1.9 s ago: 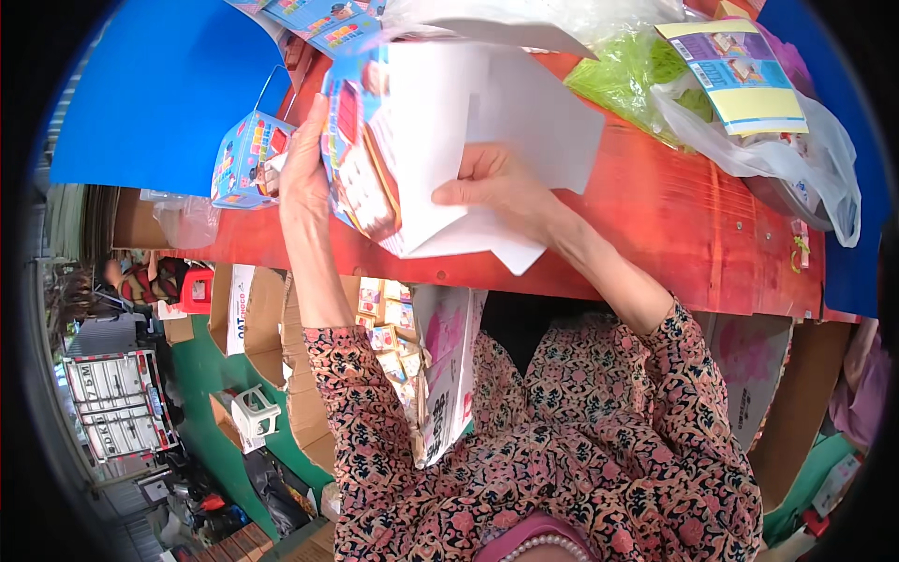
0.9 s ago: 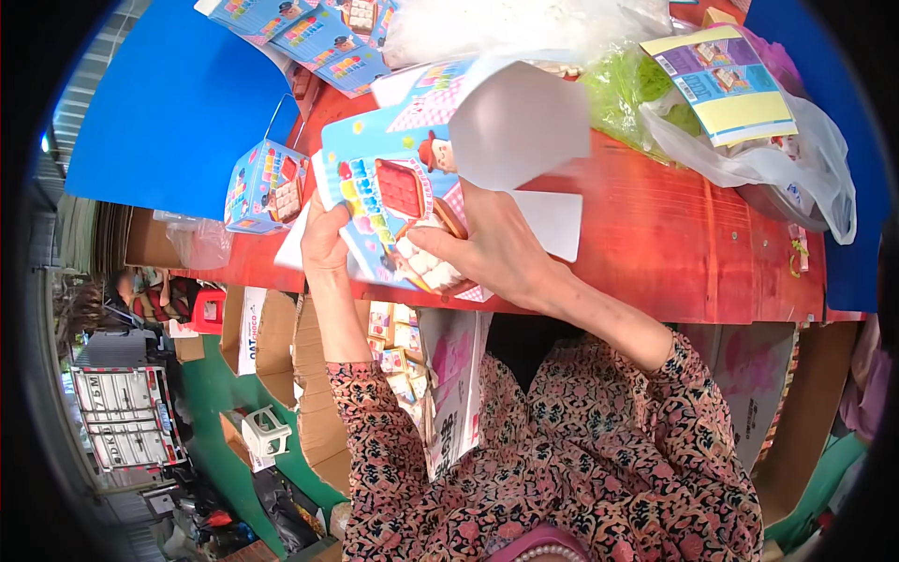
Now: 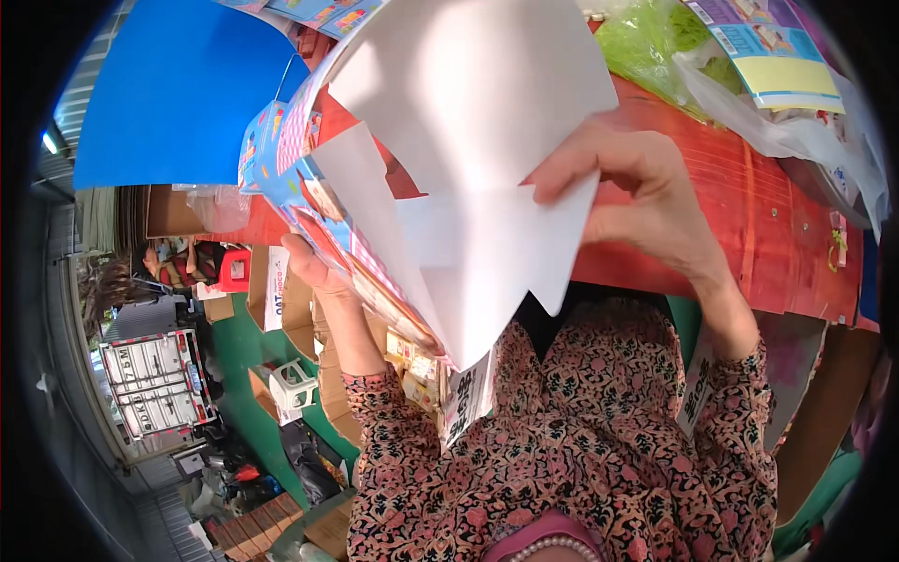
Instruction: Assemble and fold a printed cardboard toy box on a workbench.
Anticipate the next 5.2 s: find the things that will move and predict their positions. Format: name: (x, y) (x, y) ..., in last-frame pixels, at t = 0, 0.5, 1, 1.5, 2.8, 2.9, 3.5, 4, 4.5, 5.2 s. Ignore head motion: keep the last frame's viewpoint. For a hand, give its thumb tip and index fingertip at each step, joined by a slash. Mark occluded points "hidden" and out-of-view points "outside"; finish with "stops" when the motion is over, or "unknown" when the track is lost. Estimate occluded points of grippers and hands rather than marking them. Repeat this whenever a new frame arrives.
blue and white printed cardboard box with open flaps: (442, 183) (444, 135) (445, 141) (445, 150) (478, 144) (478, 143) (463, 146) (465, 151) (450, 144) (444, 182)
left hand: (274, 241)/(304, 186) (351, 214)/(386, 189) (360, 201)/(376, 193) (436, 147)/(430, 139) (470, 116)/(451, 94) (477, 126)/(458, 102) (446, 116)/(429, 88) (452, 125)/(444, 92) (459, 109)/(449, 81) (467, 137)/(469, 96)
right hand: (564, 237)/(537, 183) (520, 136)/(527, 105) (513, 120)/(516, 127) (487, 142)/(499, 139) (538, 138)/(559, 130) (532, 140)/(554, 132) (517, 176)/(535, 145) (516, 175)/(542, 153) (519, 161)/(523, 126) (576, 148)/(511, 110)

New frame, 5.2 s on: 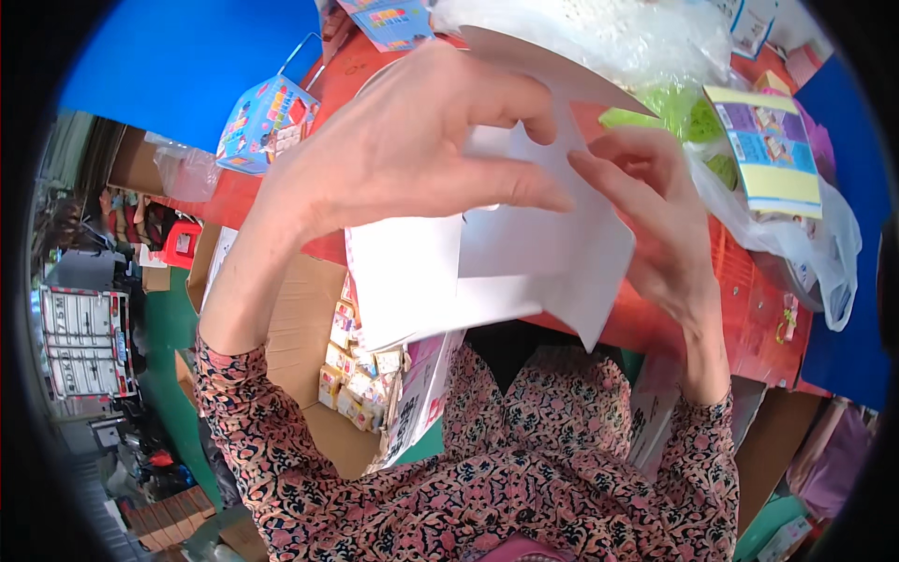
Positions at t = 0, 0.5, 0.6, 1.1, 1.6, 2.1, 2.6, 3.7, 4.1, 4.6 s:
blue and white printed cardboard box with open flaps: (485, 218) (495, 222) (504, 208) (479, 189) (477, 184) (488, 188) (478, 180) (470, 186) (473, 195) (477, 207)
left hand: (529, 184)/(541, 146) (516, 172)/(548, 121) (490, 200)/(515, 117) (431, 237)/(363, 143) (453, 225)/(383, 145) (471, 203)/(399, 124) (478, 159)/(393, 104) (478, 172)/(410, 118) (486, 177)/(431, 118) (493, 179)/(444, 117)
right hand: (601, 214)/(569, 170) (599, 239)/(607, 202) (604, 231)/(614, 192) (564, 230)/(573, 192) (555, 254)/(568, 218) (525, 303)/(527, 269) (539, 233)/(527, 133) (590, 224)/(531, 176) (586, 240)/(531, 185) (554, 237)/(552, 155)

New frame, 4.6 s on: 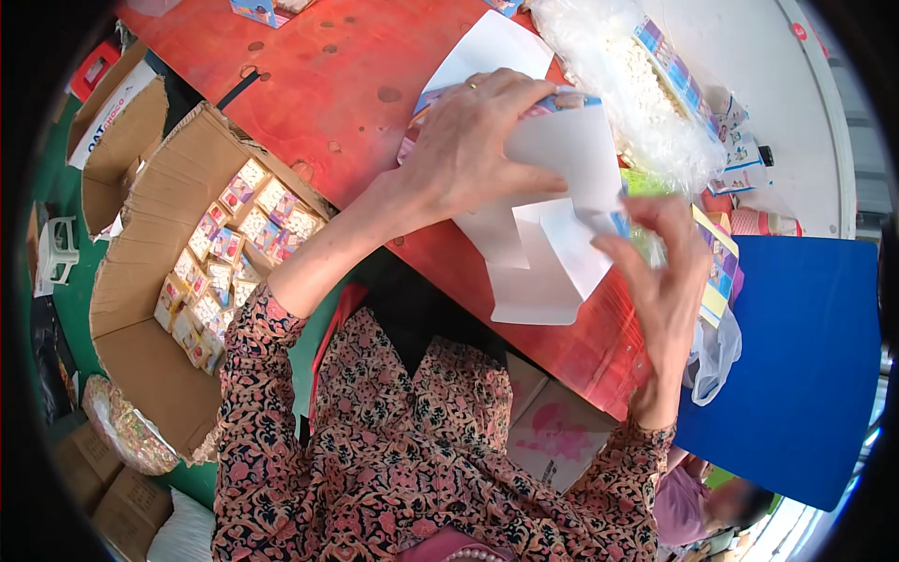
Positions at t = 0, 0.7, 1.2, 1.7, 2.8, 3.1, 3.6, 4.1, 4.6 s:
blue and white printed cardboard box with open flaps: (523, 194) (525, 194) (538, 192) (528, 191) (535, 194) (545, 191) (568, 205) (547, 196) (543, 263)
left hand: (555, 180)/(555, 98) (554, 183)/(564, 104) (557, 206)/(573, 101) (539, 204)/(558, 97) unknown
right hand: (586, 262)/(620, 199) (572, 197)/(588, 143) (586, 176)/(594, 131) (573, 191)/(584, 127) (578, 230)/(615, 103) (575, 213)/(617, 98) (585, 203)/(608, 123) (580, 213)/(590, 158) (601, 286)/(600, 211)

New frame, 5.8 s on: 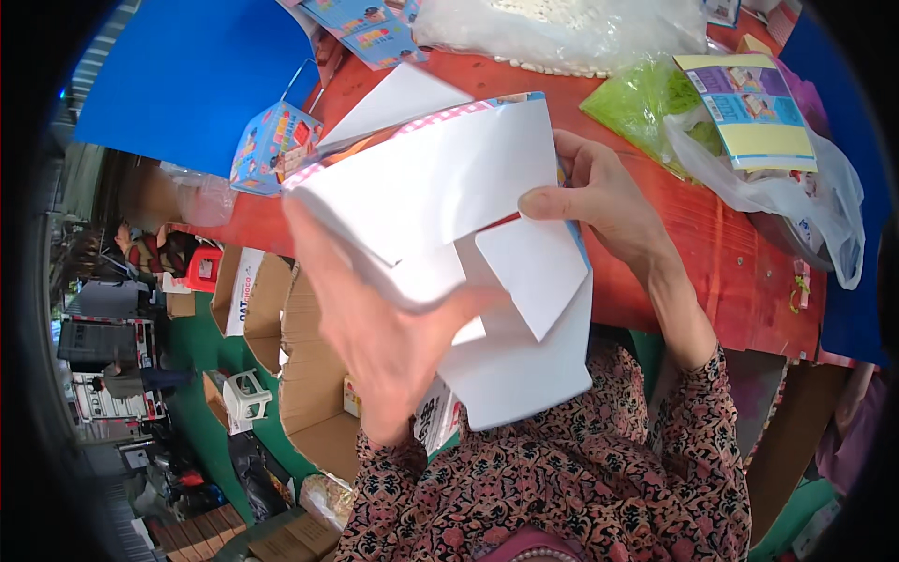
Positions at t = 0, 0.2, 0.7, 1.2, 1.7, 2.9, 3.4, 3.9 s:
blue and white printed cardboard box with open flaps: (457, 239) (449, 266) (502, 193) (539, 169) (543, 167) (574, 173) (565, 165) (574, 167)
left hand: (463, 287)/(300, 192) (462, 349)/(240, 223) (454, 187)/(410, 143) (535, 154)/(477, 120) (547, 148)/(489, 115) (573, 194)/(511, 129) (593, 227)/(523, 140) (578, 224)/(516, 137)
right hand: (521, 198)/(516, 148) (538, 195)/(507, 146) (526, 151)/(526, 145) (573, 123)/(583, 117) (617, 207)/(618, 186) (616, 183)/(653, 198) (633, 169)/(654, 192) (622, 235)/(643, 216)

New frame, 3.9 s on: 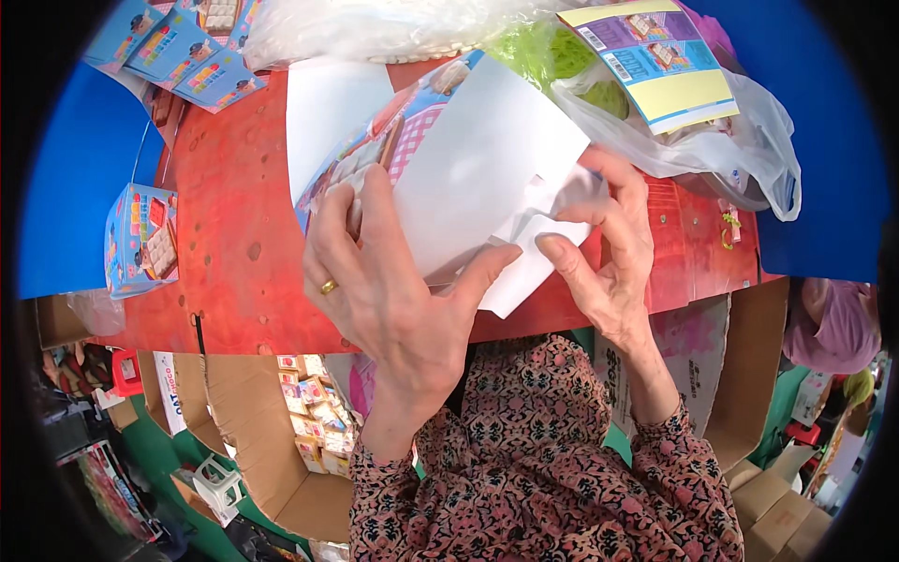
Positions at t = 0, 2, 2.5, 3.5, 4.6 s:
blue and white printed cardboard box with open flaps: (461, 180) (482, 160) (483, 171) (480, 174) (457, 197)
left hand: (481, 246)/(376, 168) (426, 203)/(343, 139) (453, 153)/(383, 101) (484, 146)/(409, 33) (499, 111)/(466, 34)
right hand: (537, 243)/(559, 215) (518, 92)/(503, 70) (516, 96)/(505, 64) (535, 223)/(514, 30) (533, 210)/(518, 24)

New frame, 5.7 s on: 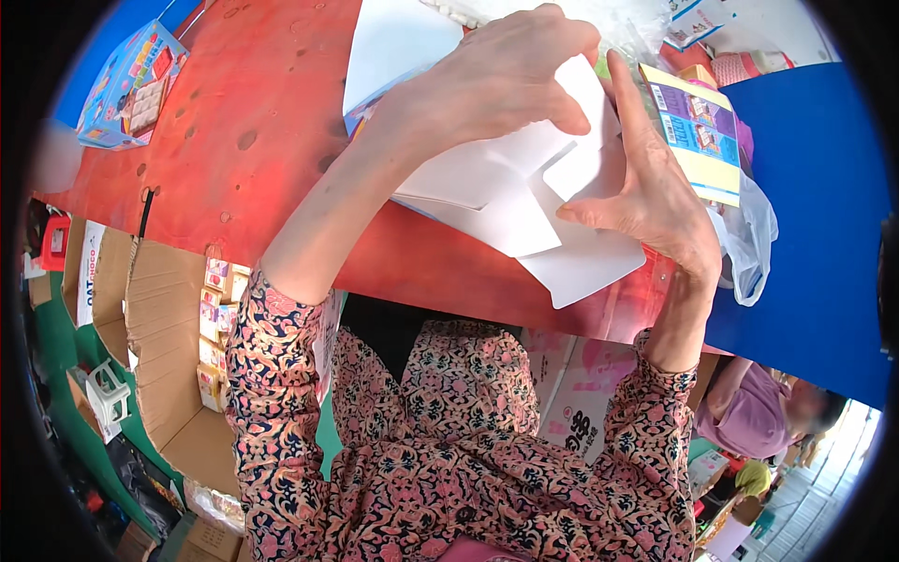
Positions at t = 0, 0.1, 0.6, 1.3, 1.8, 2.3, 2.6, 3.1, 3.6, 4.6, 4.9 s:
blue and white printed cardboard box with open flaps: (506, 166) (509, 163) (517, 156) (511, 153) (509, 154) (504, 154) (502, 151) (498, 144) (498, 146) (512, 155) (515, 155)
left hand: (580, 109)/(588, 54) (576, 111)/(583, 54) (577, 111)/(571, 64) (579, 83)/(575, 52) (575, 84)/(578, 65) (571, 83)/(575, 66) (572, 76)/(575, 59) (568, 50)/(569, 40) (566, 55)/(564, 43) (602, 146)/(595, 129) (604, 129)/(594, 131)
right hand: (574, 204)/(615, 64) (578, 206)/(613, 65) (587, 209)/(620, 57) (622, 207)/(617, 49) (616, 215)/(608, 56) (600, 226)/(595, 60) (598, 218)/(595, 59) (567, 193)/(597, 33) (573, 163)/(646, 71) (628, 220)/(686, 153) (630, 221)/(632, 163)

